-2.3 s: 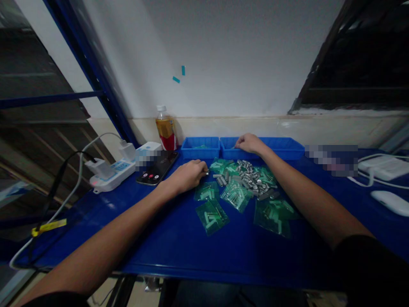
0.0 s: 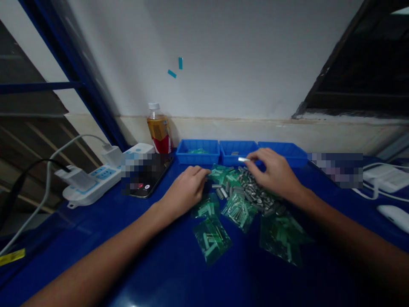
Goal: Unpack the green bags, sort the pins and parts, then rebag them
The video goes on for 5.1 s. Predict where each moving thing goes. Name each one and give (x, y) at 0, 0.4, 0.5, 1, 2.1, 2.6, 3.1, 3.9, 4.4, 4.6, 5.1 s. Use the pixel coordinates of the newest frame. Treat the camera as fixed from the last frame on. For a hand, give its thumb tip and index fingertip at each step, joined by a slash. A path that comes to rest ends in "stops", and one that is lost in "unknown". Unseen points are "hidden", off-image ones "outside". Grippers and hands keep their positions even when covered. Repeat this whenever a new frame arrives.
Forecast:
small silver metal pin: hidden hidden hidden (227, 186) (244, 153) hidden hidden hidden hidden hidden hidden
small silver metal pin: hidden hidden hidden hidden hidden hidden (225, 180) (235, 172) hidden hidden hidden
left hand: (207, 179)/(213, 175) (205, 183)/(206, 181) (205, 181)/(205, 182) (224, 186)/(223, 188) (216, 188)/(219, 184) (215, 182)/(216, 179) (221, 181)/(221, 183) (229, 196)/(223, 184) (222, 196)/(213, 189) (223, 185)/(216, 186) (226, 191)/(228, 179)
right hand: (247, 161)/(247, 163) (243, 153)/(242, 155) (243, 154)/(242, 156) (232, 193)/(229, 183) (246, 155)/(248, 156) (244, 153)/(247, 149) (231, 186)/(228, 175) (240, 173)/(242, 173) (241, 149)/(246, 148) (239, 154)/(240, 153) (232, 189)/(233, 192)

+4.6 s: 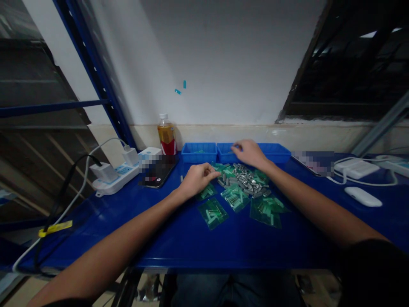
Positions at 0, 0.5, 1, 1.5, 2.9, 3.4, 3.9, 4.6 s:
small silver metal pin: (219, 174) (223, 175) (223, 172) (222, 173) (226, 174) (224, 173) (224, 173) (242, 144)
left hand: (220, 173)/(215, 176) (222, 176)/(223, 168) (222, 173)/(222, 176) (223, 175)/(223, 174) (224, 176)/(225, 171) (223, 175)/(223, 175) (221, 176)/(223, 173) (217, 182)/(220, 179)
right hand: (232, 151)/(233, 151) (227, 174)/(228, 178) (226, 177)/(226, 175) (226, 179)/(227, 175) (228, 177)/(228, 176) (226, 178)/(226, 176) (225, 179)/(225, 175) (242, 146)/(245, 148)

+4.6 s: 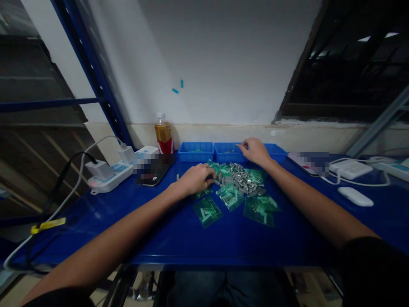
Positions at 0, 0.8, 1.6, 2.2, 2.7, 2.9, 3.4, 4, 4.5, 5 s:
small silver metal pin: hidden (225, 181) (224, 173) (234, 152) hidden hidden hidden hidden hidden hidden
small silver metal pin: hidden hidden hidden hidden (210, 175) (219, 176) (220, 172) (216, 174) (216, 172) (234, 149)
left hand: (213, 183)/(216, 180) (222, 177)/(222, 181) (217, 171)/(214, 178) (184, 185)/(187, 179) (219, 182)/(214, 173) (219, 177)/(216, 172) (217, 174)/(216, 173) (216, 177)/(220, 167) (216, 175)/(218, 170) (198, 169)/(194, 168)
right hand: (238, 146)/(241, 149) (226, 183)/(226, 179) (226, 175)/(227, 174) (237, 148)/(241, 150) (219, 187)/(214, 181) (220, 179)/(216, 178) (221, 176)/(220, 172) (220, 174)/(218, 178) (220, 175)/(219, 178) (236, 152)/(238, 153)

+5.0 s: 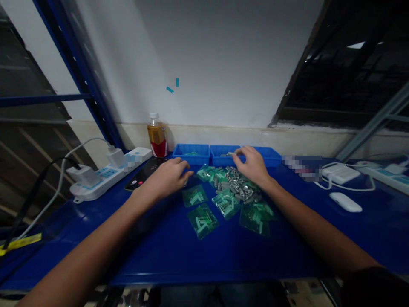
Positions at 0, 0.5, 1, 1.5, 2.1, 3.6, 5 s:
small silver metal pin: hidden (186, 181) (225, 188) (224, 187) (222, 188) hidden hidden
small silver metal pin: (171, 185) (171, 185) (171, 185) (171, 185) (171, 185) hidden (218, 187)
left hand: (193, 175)/(190, 174) (180, 178)/(186, 176) (222, 184)/(221, 165) (220, 188)/(221, 191) (220, 189)/(220, 192) (197, 181)/(199, 180) (217, 187)/(215, 192)
right hand: (233, 157)/(235, 158) (232, 150)/(236, 150) (225, 191)/(224, 189) (224, 193)/(225, 188) (223, 194)/(223, 190) unknown

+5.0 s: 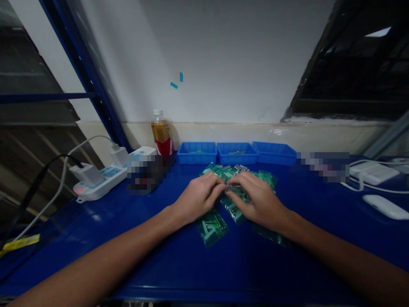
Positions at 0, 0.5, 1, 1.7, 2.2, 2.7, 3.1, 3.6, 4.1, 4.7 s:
small silver metal pin: (227, 187) (244, 152) hidden hidden hidden hidden hidden hidden hidden hidden
small silver metal pin: hidden hidden hidden (221, 176) (223, 184) (221, 180) (227, 164) (231, 150) (236, 152) hidden
green plastic bag: hidden hidden hidden hidden (211, 167) (211, 167) (211, 167) (211, 167) (224, 164) (227, 168)
left hand: (225, 186)/(224, 192) (225, 193)/(225, 185) (218, 193)/(215, 187) (215, 184)/(220, 177) (221, 183)/(221, 190) (217, 181)/(220, 183) (227, 169)/(228, 163) (222, 162)/(223, 171) (226, 168)/(228, 173) (223, 166)/(225, 166)
right hand: (230, 192)/(228, 187) (246, 157)/(240, 149) (237, 154)/(238, 155) (228, 182)/(224, 179) (225, 188)/(222, 185) (225, 187)/(223, 180) (231, 164)/(232, 171) (232, 157)/(230, 154) (237, 148)/(235, 150) (223, 146)/(222, 148)

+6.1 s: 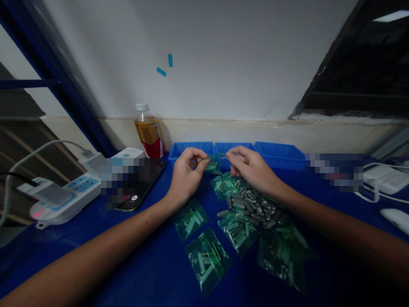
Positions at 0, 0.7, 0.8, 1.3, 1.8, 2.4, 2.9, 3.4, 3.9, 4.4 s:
green plastic bag: (216, 164) (246, 191) (254, 190) (229, 190) hidden hidden hidden hidden hidden hidden
green plastic bag: (224, 186) (224, 186) (224, 186) (224, 186) (224, 186) (238, 188) (236, 196) (244, 190) (205, 155) (196, 155)
left hand: (209, 162)/(208, 162) (256, 225)/(254, 218) (251, 202)/(247, 201) (222, 173)/(220, 171) (206, 164)/(200, 154) (230, 203)/(232, 205) (231, 186)/(231, 203) (245, 212)/(242, 206) (205, 154)/(201, 164) (218, 179)/(218, 173)
right hand: (227, 151)/(225, 156) (250, 190)/(247, 178) (258, 189)/(253, 177) (242, 199)/(234, 201) (253, 188)/(248, 183) (250, 188)/(248, 204) (260, 207)/(247, 201) (254, 202)/(248, 205) (257, 209)/(246, 191) (250, 197)/(243, 191)

